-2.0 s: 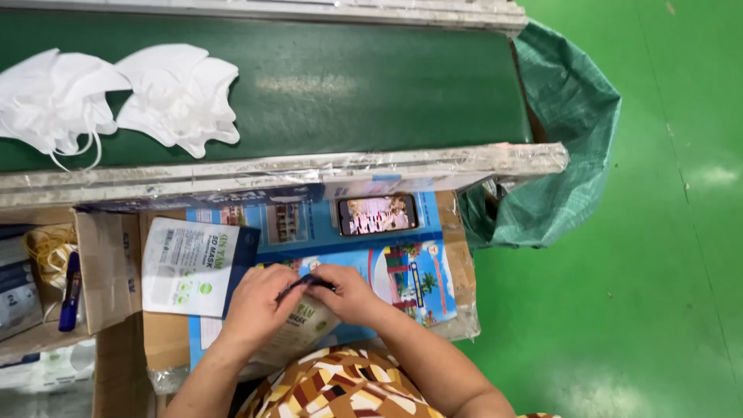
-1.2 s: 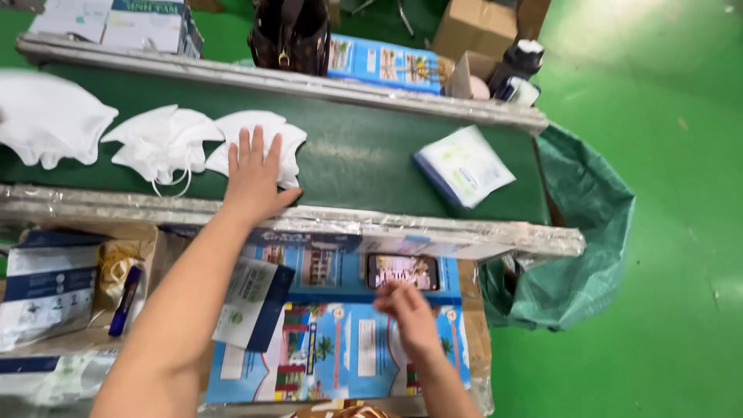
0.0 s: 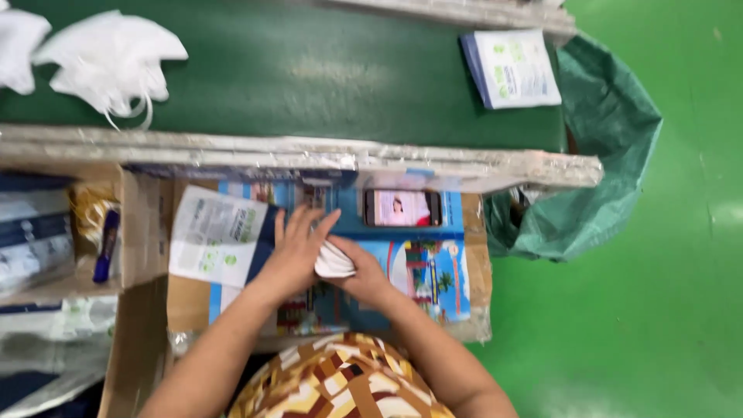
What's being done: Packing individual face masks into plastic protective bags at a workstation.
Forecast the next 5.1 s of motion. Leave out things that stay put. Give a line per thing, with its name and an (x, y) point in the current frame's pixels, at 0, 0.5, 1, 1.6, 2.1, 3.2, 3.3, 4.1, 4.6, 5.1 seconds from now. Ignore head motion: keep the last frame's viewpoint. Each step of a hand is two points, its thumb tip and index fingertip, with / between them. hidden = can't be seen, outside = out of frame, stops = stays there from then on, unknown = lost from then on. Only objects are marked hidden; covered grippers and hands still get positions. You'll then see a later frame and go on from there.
white and navy mask bag: (221, 238) (217, 234) (215, 239) (299, 259) (314, 298) (348, 233) (435, 173) hidden hidden hidden
stack of white face masks: (333, 260) (440, 320) (320, 275) (338, 258) hidden hidden hidden hidden hidden hidden
left hand: (327, 274)/(339, 218) (266, 242)/(261, 226) (261, 234)/(252, 238) (313, 257)/(315, 254) (316, 259)/(317, 263) (263, 261)/(254, 240) (219, 275)/(193, 252) (43, 396)/outside (41, 403)/outside outside
right hand: (322, 282)/(331, 234) (384, 261)/(379, 254) (333, 285)/(324, 267) (328, 280)/(324, 268) (323, 305)/(319, 297) (412, 249)/(411, 234) (468, 206)/(456, 193) (364, 239)/(365, 235) (357, 256)/(359, 253) (355, 264)/(356, 258)

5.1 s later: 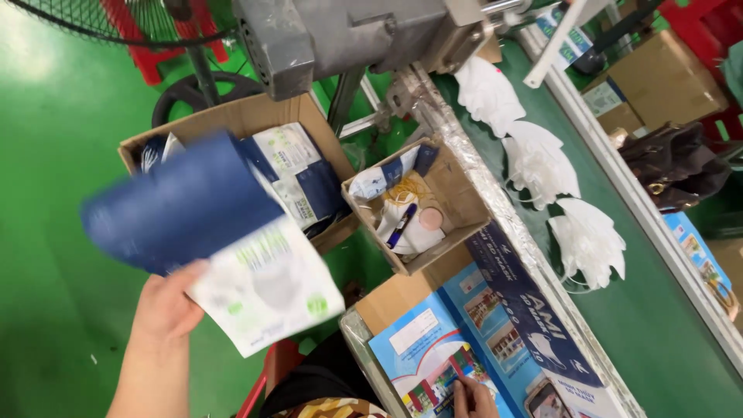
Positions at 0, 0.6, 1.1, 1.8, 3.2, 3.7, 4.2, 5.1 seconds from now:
stack of white face masks: (587, 242) (587, 242) (587, 242) (587, 242) (587, 242) (587, 242) (587, 242) (607, 290)
bundle of empty white and navy bags: (226, 238) (459, 354) (360, 215) (442, 291) (428, 282) stops
left hand: (196, 268)/(197, 232) (422, 346)/(433, 334) (329, 266)/(342, 248) (418, 315)/(452, 314) (371, 276)/(378, 268) unknown
right hand: (458, 383)/(462, 380) (455, 405)/(467, 395) outside outside outside unknown

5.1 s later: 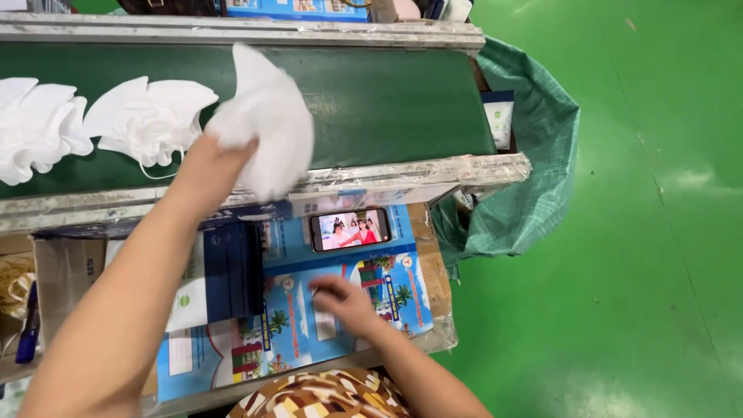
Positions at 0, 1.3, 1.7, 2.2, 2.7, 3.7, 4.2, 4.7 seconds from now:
stack of white face masks: (267, 122) (283, 307) (284, 324) (317, 305) (273, 319) (269, 315) hidden hidden
white and navy mask bag: hidden hidden hidden hidden hidden (258, 350) (266, 334) (275, 342)
left hand: (255, 151)/(261, 132) (290, 322)/(293, 264) (293, 321)/(300, 276) (205, 285)/(195, 267) (202, 274)/(194, 272) (255, 297)/(252, 291) (246, 295)/(243, 296) (267, 320)/(264, 314)
right hand: (320, 296)/(317, 278) (309, 319)/(310, 282) (303, 332)/(299, 302) (345, 286)/(342, 286) (321, 322)/(294, 299) (283, 335)/(279, 317) (286, 330)/(283, 305) (294, 320)/(296, 314)

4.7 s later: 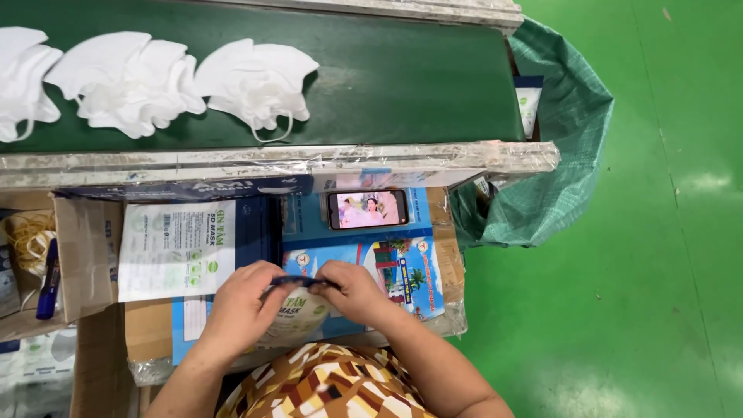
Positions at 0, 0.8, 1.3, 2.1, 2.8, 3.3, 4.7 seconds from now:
stack of white face masks: (257, 81) (281, 71) (308, 229) (330, 280) (335, 274) (324, 281) (313, 281)
white and navy mask bag: (295, 311) (543, 80) hidden hidden hidden hidden hidden
left hand: (288, 289)/(285, 283) (329, 111)/(304, 61) (293, 234)/(299, 219) (320, 305)/(329, 253) (249, 260)/(241, 245) (244, 255)/(236, 245) (285, 272)/(280, 272)
right hand: (313, 292)/(315, 287) (332, 286)/(332, 278) (360, 265)/(353, 239) (320, 312)/(329, 261) (339, 287)/(337, 260) (336, 303)/(322, 275) (314, 313)/(305, 296)

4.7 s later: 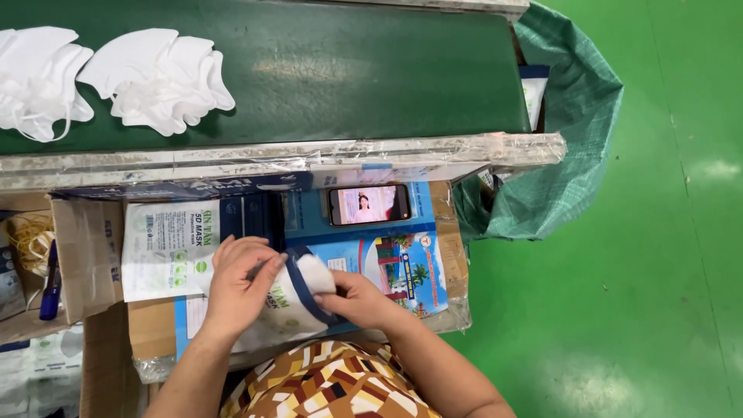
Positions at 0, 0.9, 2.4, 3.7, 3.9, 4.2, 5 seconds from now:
stack of white face masks: (158, 80) (158, 80) (328, 267) (331, 265) (325, 271) (307, 288) (309, 285)
white and navy mask bag: (282, 302) (297, 311) (500, 45) stops
white and navy mask bag: hidden hidden hidden (181, 239) (181, 234) (260, 235) (290, 310)
left hand: (286, 266)/(282, 265) (303, 288)/(306, 275) (292, 284)/(267, 216) (230, 241)/(223, 226) (224, 231)/(215, 234) (296, 277)/(288, 271) (292, 273)/(289, 272)
right hand: (317, 306)/(308, 290) (317, 284)/(314, 277) (343, 279)/(351, 246) (351, 277)/(342, 249) (349, 285)/(332, 263) (320, 290)/(319, 257) (324, 303)/(314, 292)

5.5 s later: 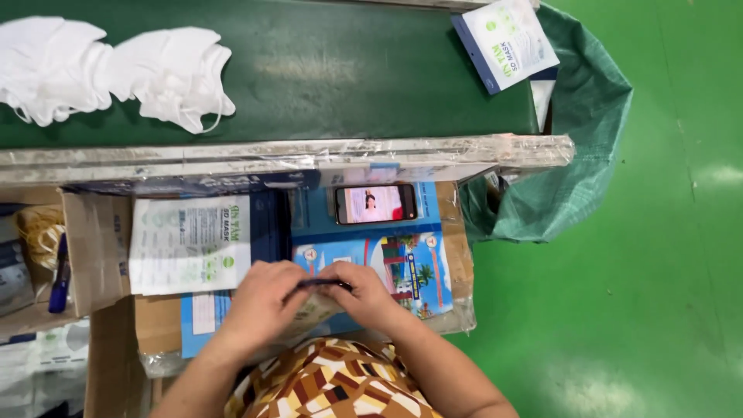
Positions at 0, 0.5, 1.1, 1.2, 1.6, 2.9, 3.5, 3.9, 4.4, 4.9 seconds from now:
stack of white face masks: (173, 78) (173, 78) (155, 47) (168, 36) (325, 245) (340, 267) (338, 273) (339, 278) (456, 347) (327, 274)
white and navy mask bag: (309, 309) (311, 306) (454, 61) (454, 61) (454, 61) hidden hidden hidden hidden hidden
left hand: (308, 286)/(305, 277) (307, 289)/(305, 282) (204, 91)/(162, 36) (197, 82)/(178, 43) (311, 270)/(314, 241) (324, 283)/(336, 237) (328, 283)/(336, 241) (322, 284)/(334, 248) (255, 241)/(248, 221) (248, 231)/(239, 224)
right hand: (322, 288)/(320, 262) (323, 287)/(320, 280) (352, 254)/(342, 241) (349, 263)/(338, 253) (343, 266)/(341, 238) (338, 282)/(342, 253) (332, 286)/(334, 258) (334, 292)/(332, 267) (368, 291)/(355, 279) (342, 286)/(334, 263)

